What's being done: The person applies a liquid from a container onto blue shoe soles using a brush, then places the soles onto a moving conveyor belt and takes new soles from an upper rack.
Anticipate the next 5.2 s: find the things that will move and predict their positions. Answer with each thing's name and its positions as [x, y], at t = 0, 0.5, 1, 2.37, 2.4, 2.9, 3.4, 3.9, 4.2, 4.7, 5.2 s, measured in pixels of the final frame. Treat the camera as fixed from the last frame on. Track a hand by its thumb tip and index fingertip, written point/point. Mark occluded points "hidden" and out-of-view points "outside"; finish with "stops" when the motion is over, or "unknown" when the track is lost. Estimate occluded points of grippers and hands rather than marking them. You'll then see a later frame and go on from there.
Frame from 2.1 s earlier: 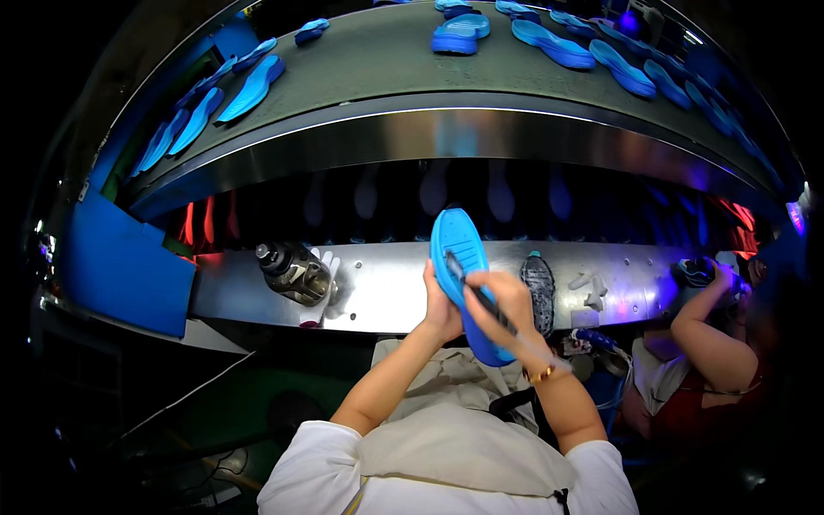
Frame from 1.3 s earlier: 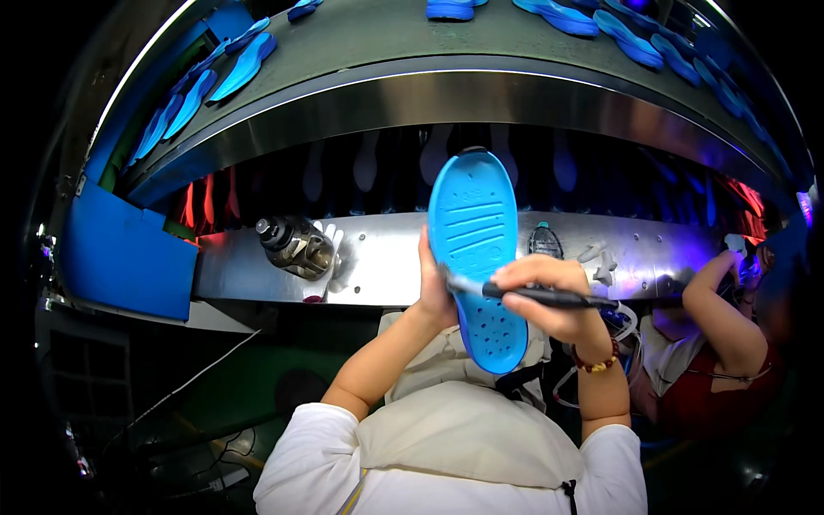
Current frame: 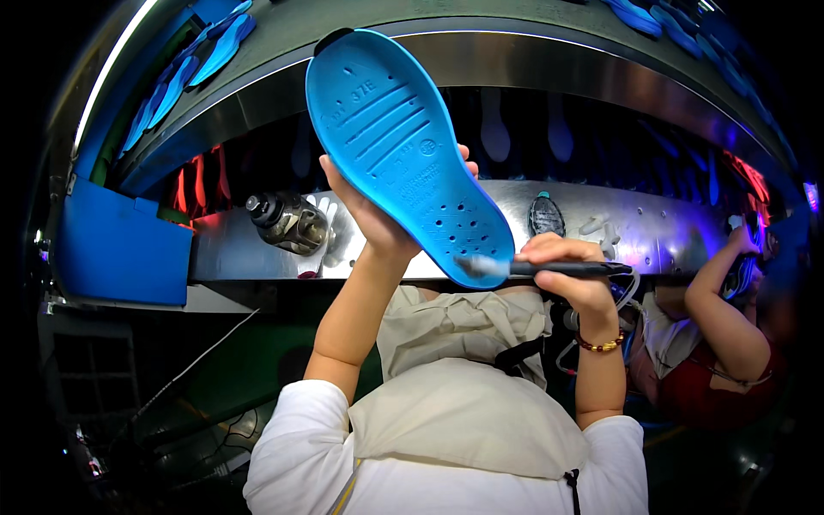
blue shoe sole: [406, 161] [512, 206] [503, 283] [474, 230] [473, 228] [435, 214] [429, 176] [466, 161] [473, 153] [515, 247] [494, 265]
black-handled brush with tube: [543, 269] [542, 309] [549, 330] [534, 242] [524, 245] [509, 323] [522, 275] [509, 301] [512, 282] [526, 320] [556, 295]
left hand: [319, 163]/[432, 123] [446, 220]/[493, 211] [485, 267]/[498, 271] [425, 194]/[489, 198] [426, 193]/[488, 196] [373, 183]/[446, 170] [360, 151]/[424, 138] [408, 184]/[460, 173] [402, 175]/[452, 164] [471, 213]/[497, 229] [478, 238]/[490, 248]
right hand: [536, 282]/[529, 262] [522, 323]/[512, 301] [531, 340]/[517, 329] [513, 248]/[512, 234] [510, 251]/[509, 236] [482, 326]/[476, 310] [519, 283]/[513, 264] [491, 307]/[481, 287] [501, 295]/[493, 279] [512, 328]/[498, 317] [546, 309]/[536, 293]

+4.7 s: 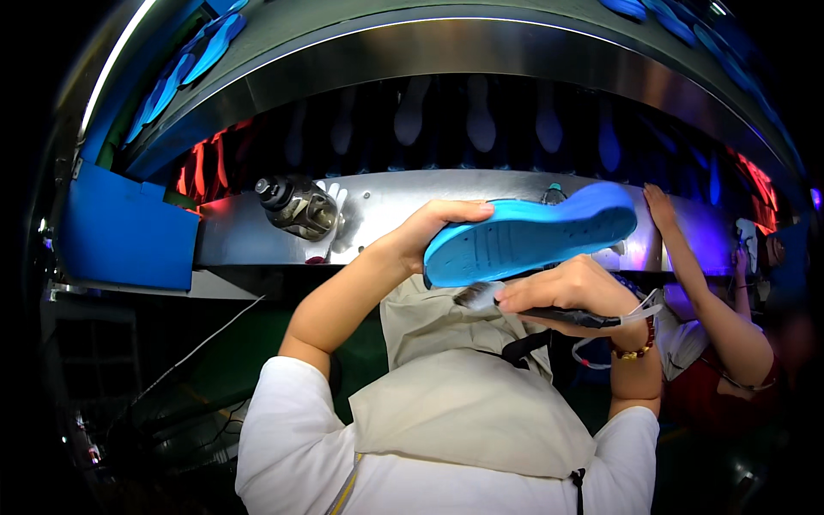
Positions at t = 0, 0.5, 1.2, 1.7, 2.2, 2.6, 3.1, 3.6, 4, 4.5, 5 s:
blue shoe sole: [530, 237] [510, 255] [487, 182] [281, 8] stops
blue shoe sole: hidden hidden outside outside outside outside [487, 211] [530, 231] [495, 207] [525, 217] [486, 168]
black-handled brush with tube: [541, 310] [571, 286] [560, 270] [609, 252] [637, 276] [644, 255] [616, 229] [588, 181] [560, 286] [593, 215] [603, 246]
left hand: [489, 202]/[513, 219] [495, 227]/[505, 237] [433, 177]/[470, 179] [299, 2]/outside outside outside [470, 200]/[507, 214] [486, 197]/[553, 212] [442, 180]/[516, 187] [472, 179]/[551, 188] [410, 159]/[513, 140]
right hand: [527, 317]/[514, 306] [560, 299]/[551, 284] [563, 271]/[553, 261] [613, 245]/[602, 234] [637, 266]/[627, 260] [633, 252]/[634, 235] [614, 234]/[610, 215] [570, 173]/[568, 167] [547, 296]/[543, 281] [572, 222]/[567, 205] [581, 260]/[580, 235]

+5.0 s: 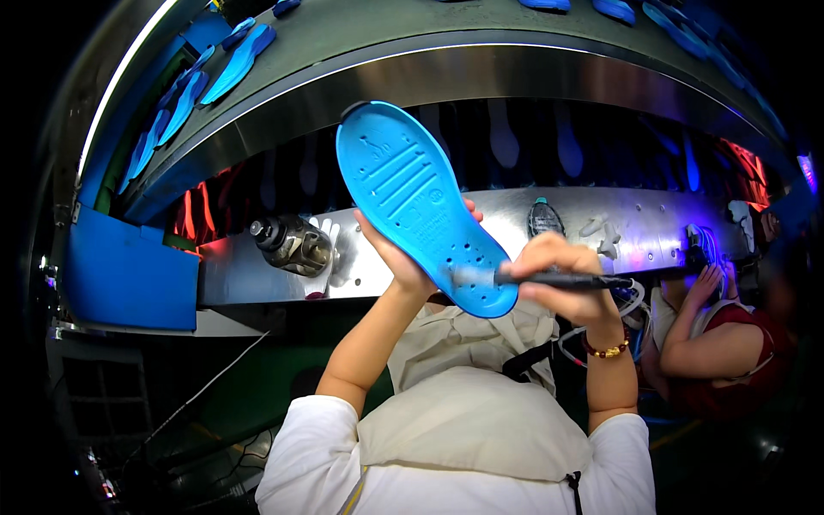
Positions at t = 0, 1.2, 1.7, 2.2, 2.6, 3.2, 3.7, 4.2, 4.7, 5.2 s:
blue shoe sole: [422, 212] [533, 251] [502, 270] [484, 262] [447, 235] [459, 238] [432, 212] [460, 178] [470, 164] [521, 249]
black-handled brush with tube: [541, 278] [535, 319] [567, 294] [579, 307] [575, 298] [544, 285] [538, 329] [518, 304] [524, 309] [526, 337]
left hand: [350, 213]/[447, 181] [469, 238]/[508, 238] [463, 242]/[492, 260] [407, 230]/[445, 244] [383, 200]/[433, 199] [398, 198]/[471, 184] [354, 186]/[436, 160] [400, 220]/[459, 199] [401, 208]/[451, 188] [464, 227]/[499, 242]
right hand: [520, 294]/[514, 271] [515, 334]/[506, 315] [549, 313]/[538, 294] [564, 324]/[555, 304] [557, 310]/[548, 289] [517, 296]/[515, 278] [518, 345]/[507, 326] [508, 310]/[502, 291] [509, 315]/[499, 299] [514, 347]/[501, 339]

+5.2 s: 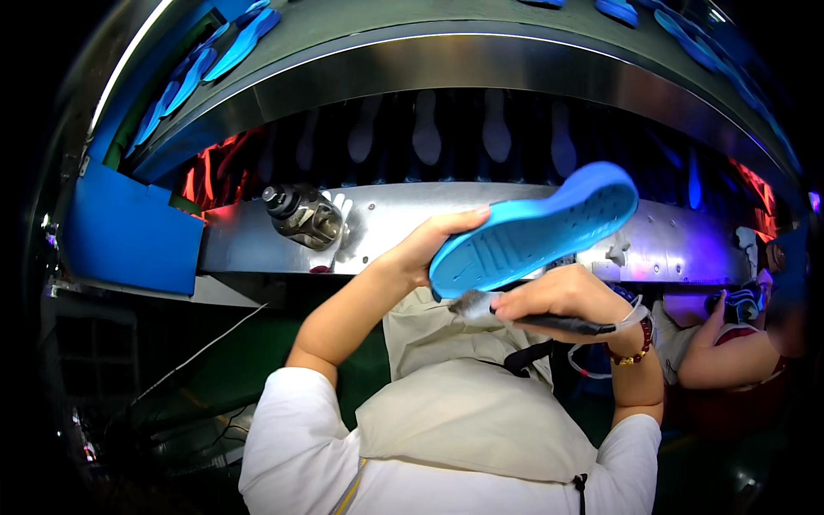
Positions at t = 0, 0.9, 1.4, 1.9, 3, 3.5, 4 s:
blue shoe sole: [534, 233] [493, 255] [513, 235] [512, 235] [509, 213] [513, 222] [516, 235]
black-handled brush with tube: [534, 317] [577, 285] [518, 215] [514, 208] [521, 303] [519, 308] [520, 314]
left hand: [483, 204]/[513, 225] [466, 234]/[474, 250] [491, 215]/[505, 233] [481, 218]/[500, 239] [456, 206]/[498, 214] [461, 210]/[499, 221] [464, 217]/[501, 234]
right hand: [522, 326]/[510, 316] [560, 300]/[554, 283] [487, 217]/[503, 235] [486, 208]/[500, 226] [508, 296]/[507, 284] [506, 304]/[503, 290] [513, 311]/[508, 298]

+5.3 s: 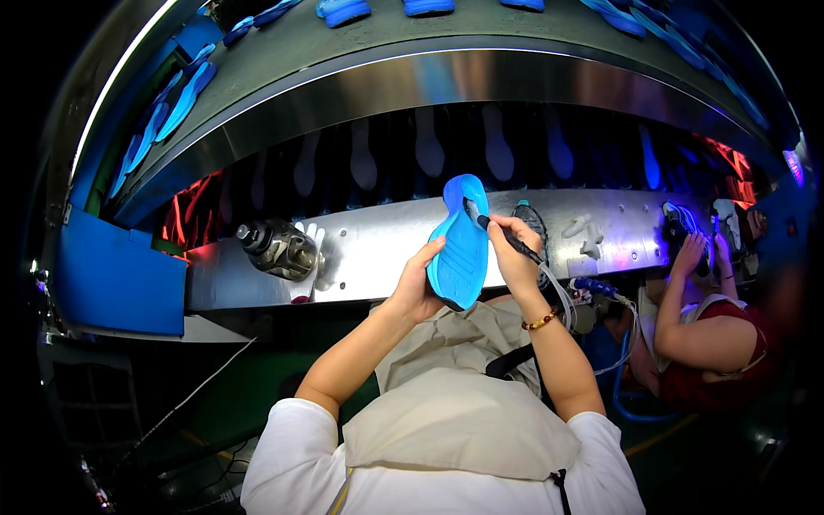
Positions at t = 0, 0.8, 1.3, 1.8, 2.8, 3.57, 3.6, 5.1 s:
blue shoe sole: [461, 242] [431, 214] [459, 230] [468, 228] [391, 178] [222, 66] stops
blue shoe sole: [342, 10] [342, 10] [342, 10] [342, 10] [342, 10] [342, 10] [316, 15] [432, 236]
black-handled brush with tube: [502, 233] [498, 269] [522, 200] [493, 289] [617, 247] [585, 252] [581, 252] [501, 302]
left hand: [439, 236]/[465, 240] [405, 224]/[434, 218] [417, 232]/[458, 228] [416, 230]/[463, 230] [299, 202]/[353, 181] [349, 34]/[317, 18] [345, 33]/[316, 19] [382, 208]/[449, 210]
right hand: [492, 224]/[490, 220] [489, 260]/[480, 261] [507, 193]/[504, 183] [479, 289]/[470, 282] [637, 247]/[627, 236] [593, 253]/[584, 238] [589, 252]/[581, 237] [485, 312]/[478, 298]

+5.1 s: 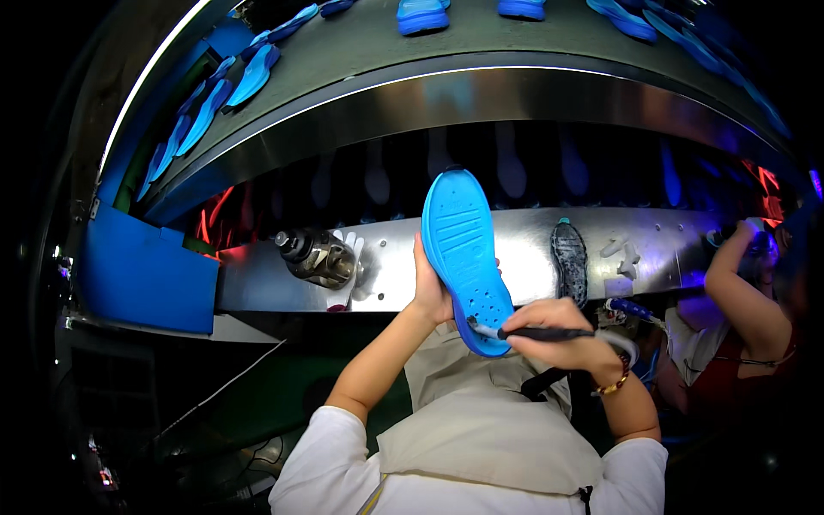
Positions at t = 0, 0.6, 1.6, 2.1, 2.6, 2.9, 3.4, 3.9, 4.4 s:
blue shoe sole: [466, 260] [472, 255] [496, 190] [546, 263] [530, 293] [518, 288] [473, 263] [467, 260] [452, 239]
black-handled brush with tube: [533, 333] [541, 314] [552, 288] [573, 343] [581, 337] [586, 325] [592, 307] [556, 359] [553, 320]
left hand: [416, 232]/[484, 234] [410, 233]/[494, 223] [430, 237]/[502, 215] [485, 253]/[526, 257] [490, 272]/[509, 289] [465, 266]/[499, 273] [407, 228]/[464, 226] [411, 226]/[478, 215] [382, 210]/[460, 188]
right hand: [516, 343]/[510, 328] [521, 326]/[514, 308] [544, 297]/[537, 277] [554, 361]/[542, 348] [570, 346]/[558, 337] [577, 336]/[567, 324] [570, 320]/[567, 297] [529, 351]/[527, 344] [542, 328]/[537, 313]

